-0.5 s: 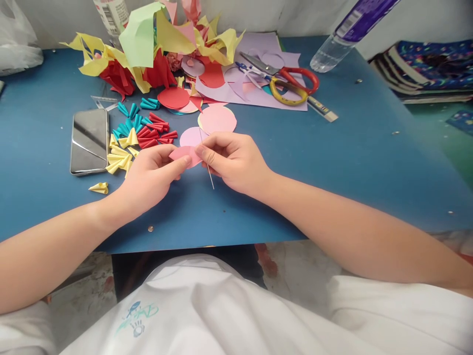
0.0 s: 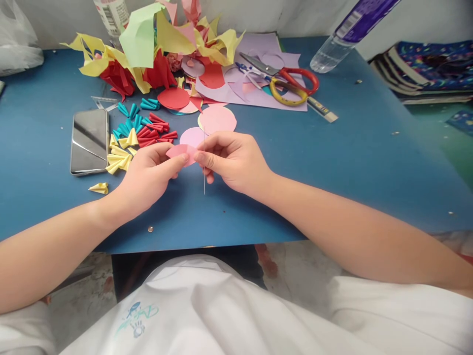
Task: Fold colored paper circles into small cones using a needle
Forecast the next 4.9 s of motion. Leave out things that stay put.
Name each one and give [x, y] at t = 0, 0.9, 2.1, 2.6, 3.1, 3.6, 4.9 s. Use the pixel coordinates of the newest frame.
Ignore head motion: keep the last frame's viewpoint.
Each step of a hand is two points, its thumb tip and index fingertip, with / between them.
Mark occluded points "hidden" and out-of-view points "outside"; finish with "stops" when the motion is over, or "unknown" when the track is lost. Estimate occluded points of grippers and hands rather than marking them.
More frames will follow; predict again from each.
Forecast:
pink paper circle: [183, 154] [185, 152] [188, 165] [187, 175] [187, 177] stops
long metal needle: [204, 170] [206, 175] [211, 182] hidden hidden hidden hidden
left hand: [193, 159]/[180, 170] [192, 160]/[180, 170] [198, 172]/[171, 181] [196, 180]/[174, 187] [195, 181]/[175, 187] [194, 181]/[175, 187] [190, 180]/[176, 187]
right hand: [184, 162]/[197, 160] [176, 170]/[197, 165] [175, 168]/[201, 171] [175, 175]/[201, 175] [176, 177]/[200, 177] [173, 179]/[201, 177] [190, 177]/[204, 177]

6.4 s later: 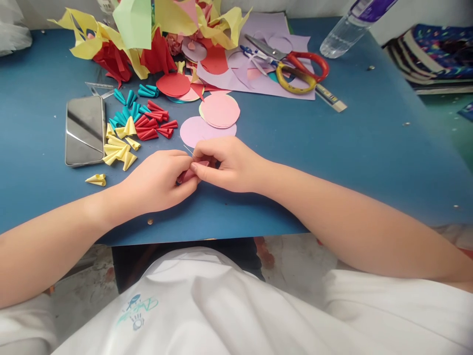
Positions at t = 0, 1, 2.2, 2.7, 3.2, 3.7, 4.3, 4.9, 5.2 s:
pink paper circle: [190, 173] [191, 167] [186, 150] [184, 151] [182, 149] [180, 149] stops
long metal needle: [188, 151] hidden [212, 166] [200, 172] [189, 177] stops
left hand: [189, 176]/[177, 183] [191, 170]/[177, 182] [193, 156]/[179, 169] [193, 157]/[179, 169] [190, 160]/[175, 166] [190, 158]/[178, 165] [189, 160]/[174, 165] [193, 158]/[185, 163] [191, 155]/[182, 163]
right hand: [191, 174]/[205, 172] [184, 174]/[200, 169] [180, 157]/[191, 150] [179, 154]/[195, 151] [177, 160]/[190, 157] [176, 158]/[189, 154] [175, 159]/[189, 158] [175, 158]/[193, 159] [178, 153]/[193, 161]

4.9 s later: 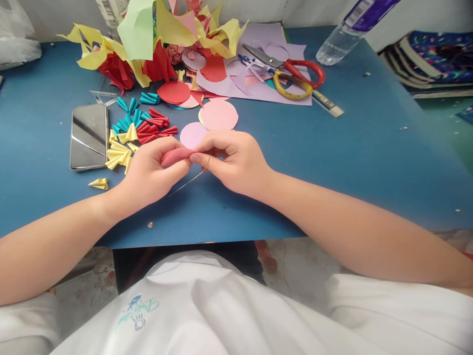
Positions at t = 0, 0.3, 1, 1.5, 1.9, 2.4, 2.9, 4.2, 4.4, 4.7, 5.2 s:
pink paper circle: [177, 156] [177, 154] [179, 157] [179, 157] [180, 156] [183, 158] [184, 156] [184, 160] stops
left hand: [192, 163]/[184, 168] [191, 160]/[181, 168] [189, 161]/[179, 171] [191, 161]/[180, 171] [191, 161]/[182, 167] [194, 161]/[184, 172] [195, 161]/[182, 173] [190, 160]/[185, 173] [190, 162]/[186, 177] [190, 161]/[185, 176] [191, 164]/[181, 175]
right hand: [175, 163]/[192, 164] [177, 159]/[192, 165] [180, 161]/[191, 162] [185, 167]/[186, 161] [185, 158]/[188, 161] [184, 167]/[194, 165] [191, 156]/[186, 161] [182, 164]/[192, 165] [183, 175]/[194, 166] stops

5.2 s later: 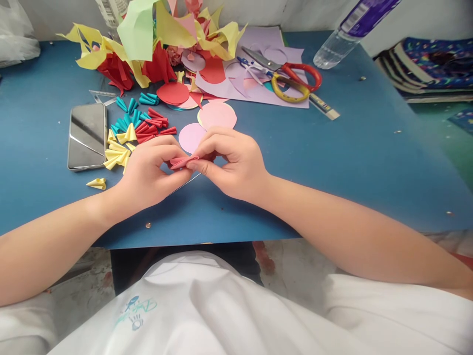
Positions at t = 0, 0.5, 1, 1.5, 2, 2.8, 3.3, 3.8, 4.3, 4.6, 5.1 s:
pink paper circle: [183, 162] [184, 161] [184, 153] [192, 155] [185, 171] [188, 181] [181, 168] [185, 167] [189, 154] [192, 153] [192, 159]
left hand: [189, 164]/[180, 175] [189, 164]/[179, 178] [177, 154]/[186, 162] [194, 167]/[190, 163] [190, 165]/[185, 164] [194, 176]/[189, 171] [182, 160]/[181, 156] [191, 163]/[185, 163] [193, 145]/[182, 148] [200, 154]/[183, 148] [199, 150]/[191, 159]
right hand: [182, 175]/[190, 167] [179, 175]/[194, 168] [181, 155]/[197, 157] [188, 157]/[190, 154] [177, 177]/[183, 160] [185, 183]/[185, 167] [184, 181]/[187, 175] [189, 165]/[180, 168] [196, 155]/[197, 164] [196, 157]/[197, 165] [195, 161]/[198, 169]

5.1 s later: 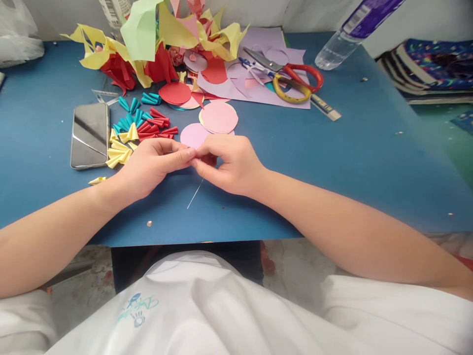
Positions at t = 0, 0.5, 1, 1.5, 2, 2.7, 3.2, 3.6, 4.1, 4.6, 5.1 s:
pink paper circle: [194, 158] [190, 158] [189, 166] [190, 170] [190, 172] [192, 171] [189, 169] [187, 166] [187, 166] [195, 154] [183, 148]
left hand: [200, 150]/[192, 158] [204, 148]/[189, 157] [203, 151]/[186, 161] [201, 160]/[189, 171] [197, 161]/[187, 174] [194, 165]/[186, 175] [194, 161]/[187, 170] [192, 156]/[188, 164] [204, 153]/[184, 162] [209, 168]/[187, 152] [206, 157]/[187, 150]
right hand: [196, 160]/[199, 168] [192, 162]/[198, 169] [187, 166]/[200, 175] [188, 172]/[198, 180] [189, 175]/[204, 179] [190, 175]/[206, 178] [186, 173]/[193, 178] [183, 173]/[190, 176] [178, 172]/[189, 174] [184, 157]/[200, 162] [180, 156]/[192, 157]

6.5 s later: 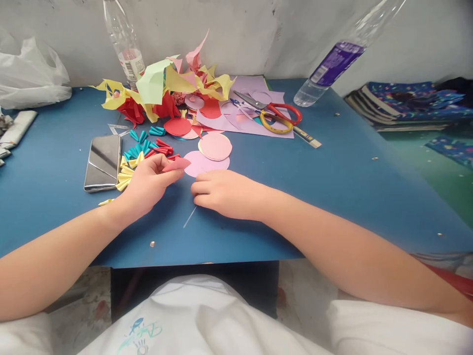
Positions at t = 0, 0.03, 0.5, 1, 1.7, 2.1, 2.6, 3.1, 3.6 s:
pink paper circle: [177, 165] [177, 166] [177, 164] [178, 164] [175, 163] [183, 170] [187, 173] [182, 173] [183, 170]
long metal needle: [194, 211] [191, 210] [188, 205] [192, 202] [214, 173] [215, 152] [218, 165] [214, 166] [207, 165]
left hand: [186, 175]/[163, 176] [187, 176]/[163, 177] [188, 176]/[163, 174] [187, 175]/[164, 174] [191, 173]/[170, 170] [199, 181]/[171, 178] [197, 182]/[176, 179] [195, 177]/[173, 178] [200, 178]/[177, 172]
right hand: [199, 198]/[205, 206] [199, 198]/[205, 206] [199, 197]/[202, 203] [207, 192]/[209, 201] [211, 195]/[218, 184] [197, 171]/[209, 154] [192, 180]/[212, 174] [190, 176]/[209, 171] [186, 172]/[197, 171]

